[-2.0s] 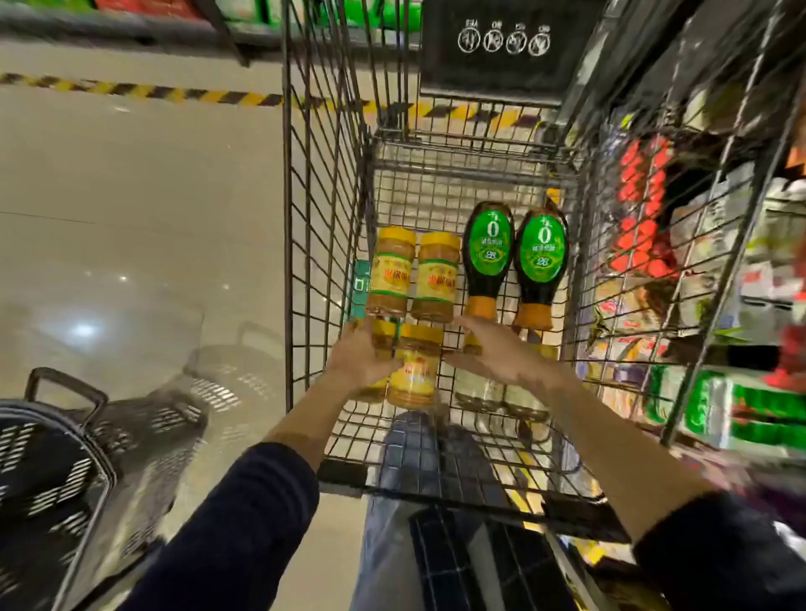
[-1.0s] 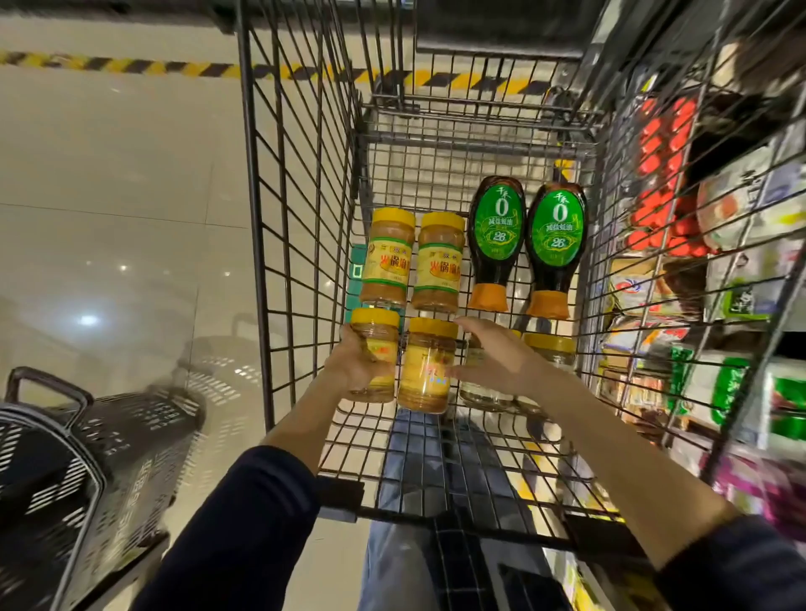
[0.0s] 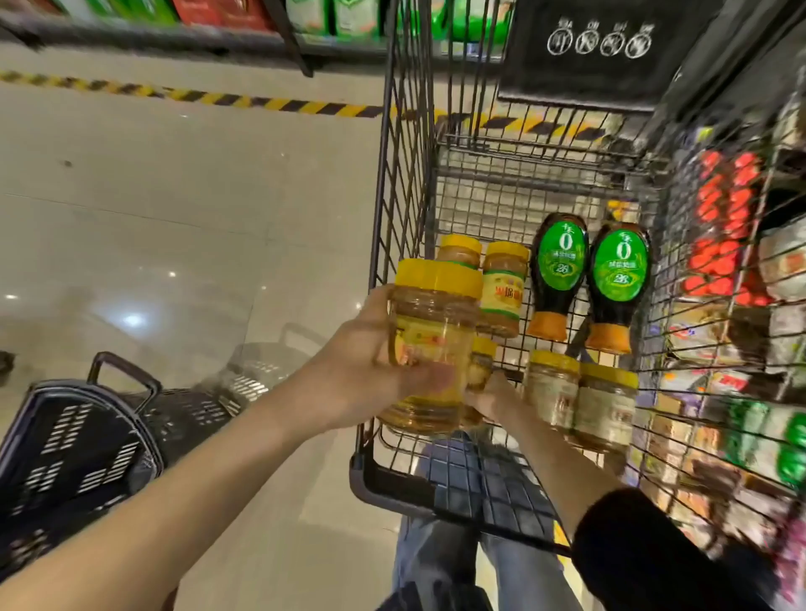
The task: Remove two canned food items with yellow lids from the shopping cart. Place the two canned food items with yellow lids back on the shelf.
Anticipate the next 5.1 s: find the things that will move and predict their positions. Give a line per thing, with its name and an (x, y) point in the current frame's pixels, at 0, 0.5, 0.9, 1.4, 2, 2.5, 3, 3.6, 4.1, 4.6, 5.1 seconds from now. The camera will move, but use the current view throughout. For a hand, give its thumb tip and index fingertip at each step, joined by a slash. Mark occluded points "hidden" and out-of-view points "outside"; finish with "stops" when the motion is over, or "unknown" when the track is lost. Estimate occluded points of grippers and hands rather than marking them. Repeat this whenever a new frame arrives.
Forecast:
yellow-lidded jar with yellow label: (429, 346) (415, 335) (458, 289) hidden hidden hidden hidden hidden hidden hidden hidden
yellow-lidded jar with yellow label: (477, 375) (481, 367) (597, 305) hidden hidden hidden hidden hidden hidden hidden hidden
left hand: (459, 369)/(448, 300) (454, 381)/(421, 280) (504, 358)/(441, 189) unknown
right hand: (451, 397)/(462, 384) (466, 379)/(477, 369) (564, 345)/(583, 298) unknown

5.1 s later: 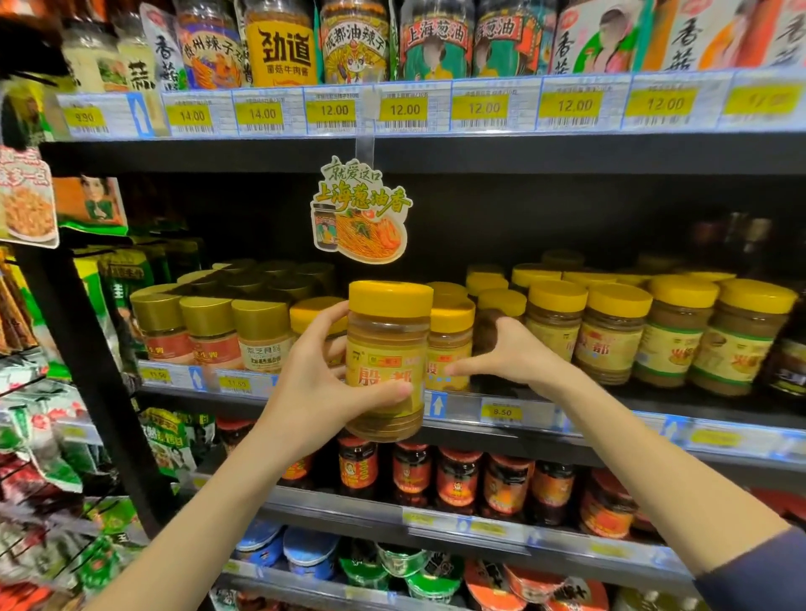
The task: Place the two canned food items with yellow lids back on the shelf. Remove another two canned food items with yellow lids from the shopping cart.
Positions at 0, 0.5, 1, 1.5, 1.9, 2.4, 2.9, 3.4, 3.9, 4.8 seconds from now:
yellow-lidded jar with yellow label: (387, 360) (530, 343) (548, 327) (532, 326) (511, 350) (507, 349) (509, 350) hidden hidden hidden
yellow-lidded jar with yellow label: (448, 346) (476, 328) (476, 328) (476, 328) (476, 328) (476, 328) (476, 328) hidden hidden hidden
left hand: (415, 395)/(373, 298) (562, 380)/(506, 278) (583, 363)/(532, 275) (438, 394)/(423, 382) (420, 420)/(411, 393) (419, 421)/(411, 393) (397, 437)/(390, 403) outside unknown
right hand: (440, 369)/(466, 324) (542, 298)/(521, 257) (534, 282)/(540, 256) (516, 298)/(525, 262) (498, 333)/(512, 287) (493, 335)/(507, 288) (488, 348)/(490, 283) outside outside outside

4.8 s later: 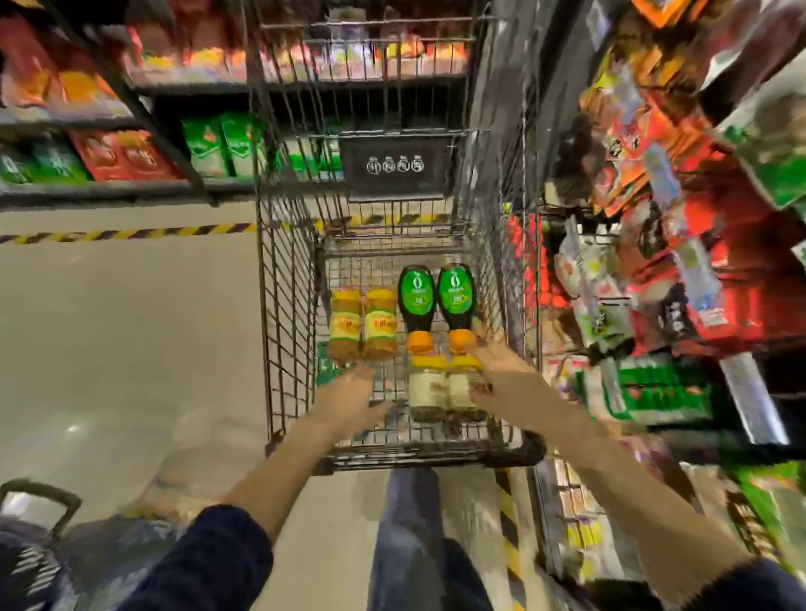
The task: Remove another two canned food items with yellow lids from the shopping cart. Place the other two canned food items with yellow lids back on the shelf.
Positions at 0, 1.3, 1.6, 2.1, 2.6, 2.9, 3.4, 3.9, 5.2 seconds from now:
yellow-lidded jar with cream label: (428, 388) (396, 374) (393, 366) (386, 356) (418, 280) hidden hidden hidden hidden
yellow-lidded jar with cream label: (466, 387) (461, 387) (452, 389) (444, 370) (542, 288) outside hidden hidden hidden
left hand: (392, 401)/(371, 380) (420, 390)/(390, 360) (410, 384)/(389, 350) (403, 376)/(378, 336) (443, 324)/(380, 204) unknown
right hand: (464, 382)/(471, 356) (454, 396)/(478, 372) (435, 400)/(468, 369) (431, 388)/(443, 363) (524, 329)/(553, 254) outside unknown

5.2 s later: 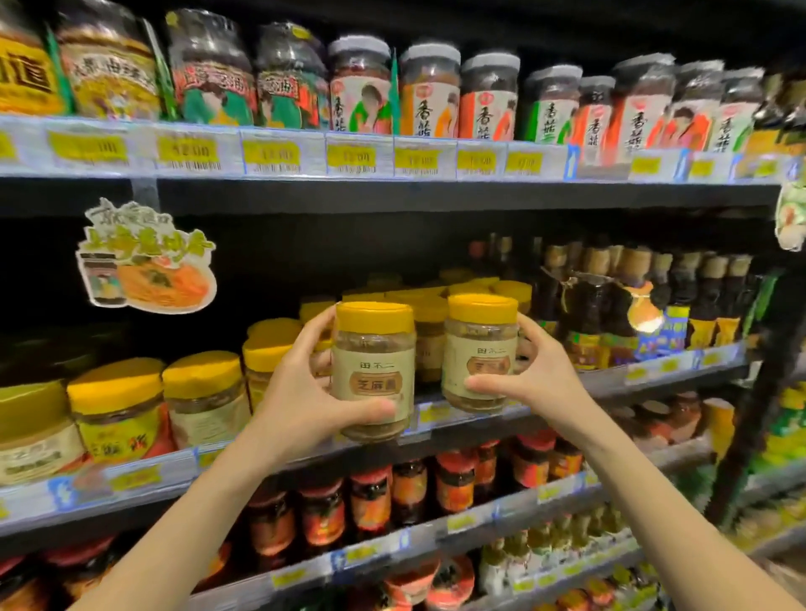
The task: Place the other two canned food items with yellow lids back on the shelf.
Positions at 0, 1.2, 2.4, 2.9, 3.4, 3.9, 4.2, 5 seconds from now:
yellow-lidded jar with cream label: (374, 370) (350, 374) (475, 345) (481, 314) (469, 350) (459, 358) (454, 360) hidden
yellow-lidded jar with cream label: (480, 352) (402, 367) stops
left hand: (403, 418)/(351, 302) (385, 411)/(313, 316) (500, 378)/(443, 302) (495, 363)/(434, 292) (385, 425)/(362, 417) (383, 438)/(360, 422) (387, 443)/(359, 422) outside
right hand: (465, 384)/(484, 315) (395, 406)/(403, 346) (481, 316)/(447, 302) (480, 297)/(451, 264) (463, 349)/(449, 309) (454, 355)/(439, 315) (447, 354)/(451, 307) outside/(164, 548)

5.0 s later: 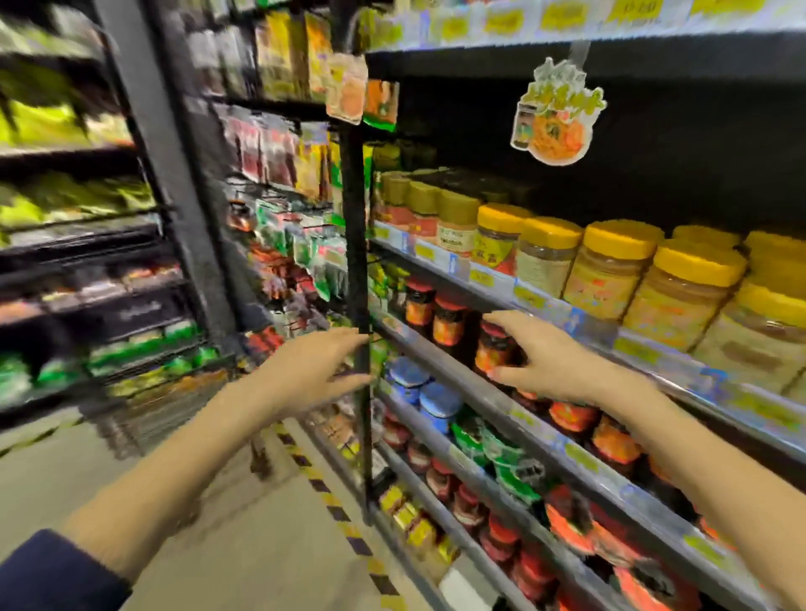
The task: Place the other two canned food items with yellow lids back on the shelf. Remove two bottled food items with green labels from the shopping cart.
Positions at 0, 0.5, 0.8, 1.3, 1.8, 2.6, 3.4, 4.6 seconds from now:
yellow-lidded jar with green-edged label: hidden (126, 394) (126, 394) (126, 394) (126, 394) (128, 398) (124, 386) (154, 181)
yellow-lidded jar with green-edged label: hidden (154, 382) (154, 382) (154, 382) (154, 382) (153, 383) (151, 366) (202, 185)
left hand: (369, 375)/(370, 327) (57, 381)/(49, 357) outside (58, 334)/(43, 329) (114, 348)/(105, 350) (145, 392)/(123, 402) (138, 386)/(125, 388) (163, 200)/(151, 173)
right hand: (475, 369)/(472, 308) (203, 344)/(209, 306) (144, 339)/(152, 310) (141, 313)/(147, 302) (148, 337)/(154, 333) (144, 387)/(158, 388) (147, 374)/(150, 372) (190, 206)/(209, 185)

